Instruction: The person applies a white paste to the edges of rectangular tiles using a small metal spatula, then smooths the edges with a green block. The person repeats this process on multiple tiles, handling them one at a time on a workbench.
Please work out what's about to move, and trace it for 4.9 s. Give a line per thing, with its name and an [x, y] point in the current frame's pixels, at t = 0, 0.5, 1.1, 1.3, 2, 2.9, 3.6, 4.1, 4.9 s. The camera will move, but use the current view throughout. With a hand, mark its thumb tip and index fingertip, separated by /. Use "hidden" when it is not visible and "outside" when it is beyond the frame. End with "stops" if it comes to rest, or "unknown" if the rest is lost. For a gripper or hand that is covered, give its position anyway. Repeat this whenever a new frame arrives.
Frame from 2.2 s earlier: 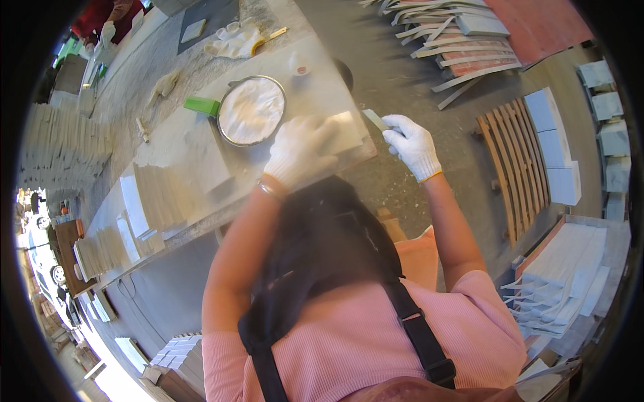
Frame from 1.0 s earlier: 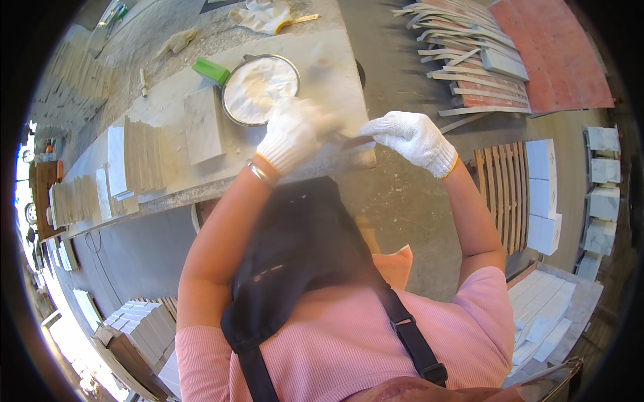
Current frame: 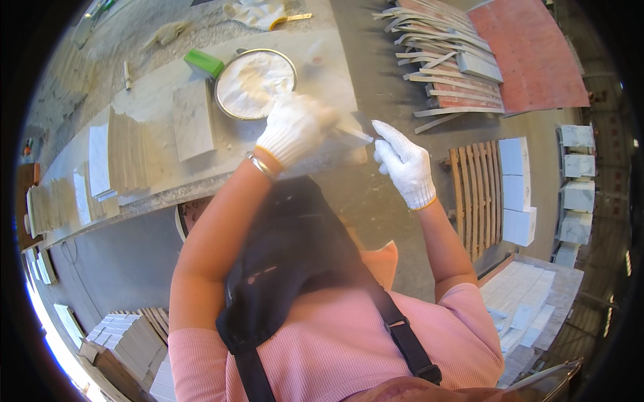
white marble tile: [339, 129] [336, 135] [338, 131] [339, 131] [329, 131] [338, 136] [339, 148] [338, 148] [337, 137]
small metal spatula: [357, 134] [358, 139] [363, 123] [369, 126] [349, 127] [378, 141] [352, 135] [350, 135] [370, 161]
left hand: [323, 127]/[326, 122] [323, 126]/[325, 123] [324, 130]/[325, 125] [321, 129]/[323, 125] [320, 132]/[323, 129] [324, 148]/[327, 130] [320, 169]/[335, 117] [317, 167]/[332, 119] [324, 164]/[326, 111]
right hand: [378, 145]/[376, 126] [374, 145]/[374, 122] [372, 144]/[371, 123] [375, 146]/[376, 126] [361, 148]/[360, 127] [388, 159]/[384, 142] [369, 141]/[362, 129] [369, 142]/[361, 132] [379, 178]/[373, 164]

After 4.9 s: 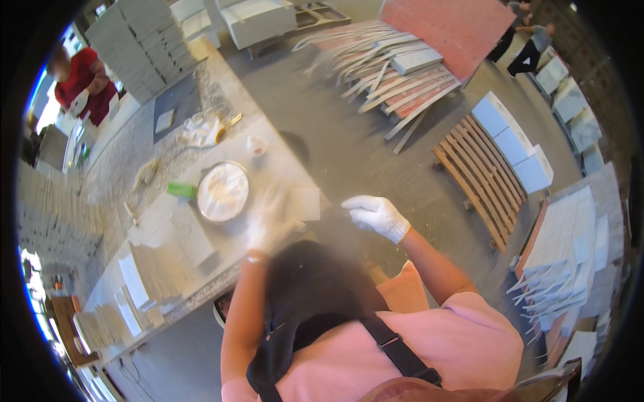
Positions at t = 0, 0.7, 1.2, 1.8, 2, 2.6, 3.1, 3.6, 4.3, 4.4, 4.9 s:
white marble tile: [297, 204] [299, 209] [290, 226] [273, 221] [267, 220] [267, 220] [267, 220] [293, 203] [306, 203] stops
small metal spatula: [338, 208] [307, 223] [310, 224] [226, 216] [225, 196] [231, 196] [237, 197] stops
green sanding block: [181, 189] [181, 189] [181, 189] [181, 189] [181, 189] [179, 186] [175, 162] [346, 184] [346, 185] [343, 182] [328, 176]
left hand: [304, 228]/[285, 187] [308, 222]/[310, 224] [312, 227]/[316, 227] [291, 258]/[290, 253] [291, 269]/[291, 263] [284, 273]/[283, 269] [280, 264]/[272, 254] [304, 224]/[289, 188] [314, 225]/[302, 194] stops
right hand: [352, 217]/[344, 208] [322, 244]/[313, 216] [328, 246]/[318, 217] [243, 214]/[227, 207] [231, 201]/[223, 196] [191, 190]/[197, 171] [193, 170]/[190, 143] [346, 186]/[355, 177] [350, 178]/[348, 166] [347, 177]/[345, 163] [328, 177]/[331, 162]

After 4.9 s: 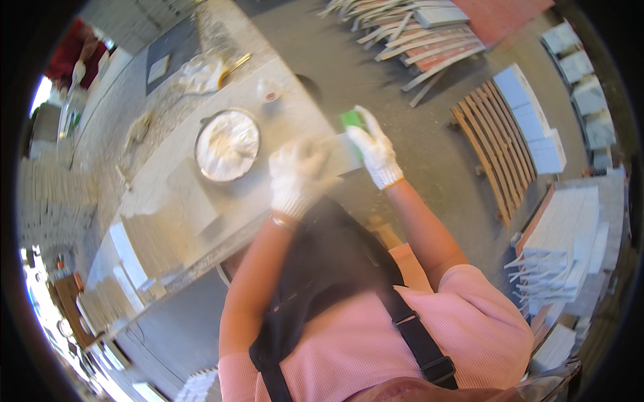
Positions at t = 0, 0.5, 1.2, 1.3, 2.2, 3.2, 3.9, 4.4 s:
green sanding block: [353, 129] [344, 119] [344, 128] [341, 130] [344, 125] [375, 143] [355, 133] [365, 148]
left hand: [336, 181]/[323, 147] [322, 178]/[314, 143] [318, 179]/[311, 142] [319, 179]/[312, 143] [323, 178]/[315, 143] [334, 171]/[324, 139] stops
right hand: [352, 130]/[354, 112] [334, 132]/[344, 110] [333, 140]/[341, 116] [331, 142]/[338, 118] [338, 133]/[344, 116] [377, 139]/[374, 121] [355, 134]/[356, 112] [360, 142]/[364, 121]

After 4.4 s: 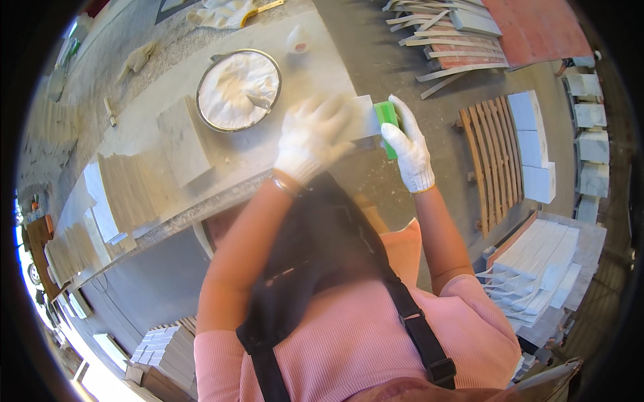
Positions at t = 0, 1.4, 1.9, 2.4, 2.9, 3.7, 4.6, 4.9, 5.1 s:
white marble tile: [348, 120] [350, 129] [351, 131] [353, 131] [352, 130] [351, 130] [349, 119] [330, 117] [311, 149]
green sanding block: [387, 128] [391, 106] [383, 104] [383, 107] [381, 100] [381, 99] [399, 105] [402, 102] [360, 87]
left hand: [346, 145]/[348, 110] [354, 134]/[338, 114] [356, 130]/[343, 118] [357, 132]/[346, 115] [355, 132]/[346, 114] [351, 125]/[343, 111] [370, 137]/[348, 99] [342, 142]/[319, 103] [319, 180]/[293, 138]
right hand: [382, 120]/[388, 100] [399, 99]/[395, 85] [384, 99]/[392, 81] [381, 101]/[392, 83] [379, 94]/[390, 79] [376, 91]/[390, 75] [400, 99]/[407, 85] [404, 93]/[410, 77] [354, 85]/[369, 59]

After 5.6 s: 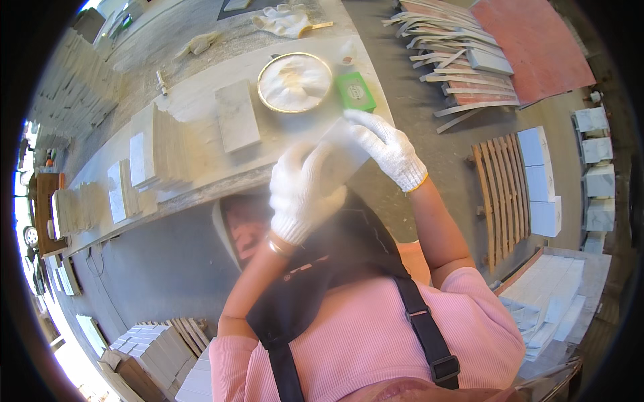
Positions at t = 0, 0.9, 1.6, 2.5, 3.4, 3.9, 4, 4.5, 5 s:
white marble tile: [339, 151] [346, 166] [356, 173] [333, 174] [336, 180] [338, 183] [336, 180] [351, 164] [345, 162]
left hand: [336, 186]/[327, 145] [343, 202]/[327, 156] [349, 215]/[336, 161] [350, 212]/[331, 151] [318, 198]/[329, 153] [318, 212]/[331, 166] [311, 209]/[312, 161] [284, 187]/[289, 169] [270, 174]/[295, 164]
right hand: [359, 129]/[353, 115] [389, 141]/[394, 108] [374, 154]/[361, 132] [339, 215]/[337, 139] [355, 194]/[339, 163] [360, 184]/[342, 172] [364, 182]/[344, 174] [394, 166]/[369, 153] [389, 163]/[364, 150]

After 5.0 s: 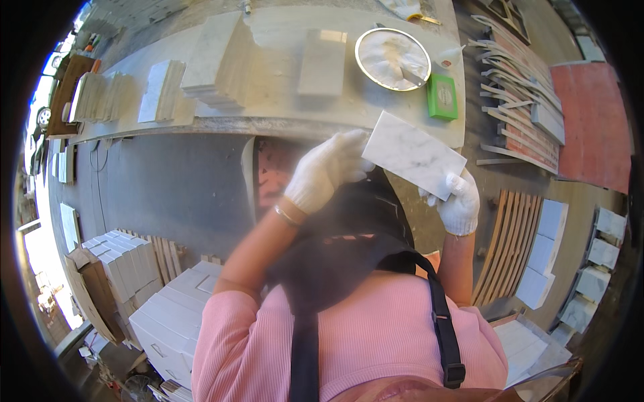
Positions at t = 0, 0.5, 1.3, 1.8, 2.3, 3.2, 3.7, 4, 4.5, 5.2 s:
white marble tile: [414, 156] [390, 151] [370, 102] stops
small metal spatula: [412, 75] [412, 75] [407, 75] [415, 66] [414, 66] [413, 63] [410, 65] [411, 63] [411, 60] [418, 69]
left hand: [336, 133]/[361, 135] [323, 117]/[323, 96] [366, 93]/[361, 88] [367, 86]/[361, 81] [370, 87]/[361, 83] [367, 89]/[361, 82] [367, 84]/[362, 82] stops
right hand: [457, 176]/[432, 152] [426, 165]/[411, 148] [404, 80]/[402, 71] [432, 72]/[427, 68] [435, 73]/[427, 68] [433, 75]/[428, 65] [426, 71]/[419, 64] [429, 71]/[424, 63] [431, 71]/[427, 60] [431, 73]/[428, 68]

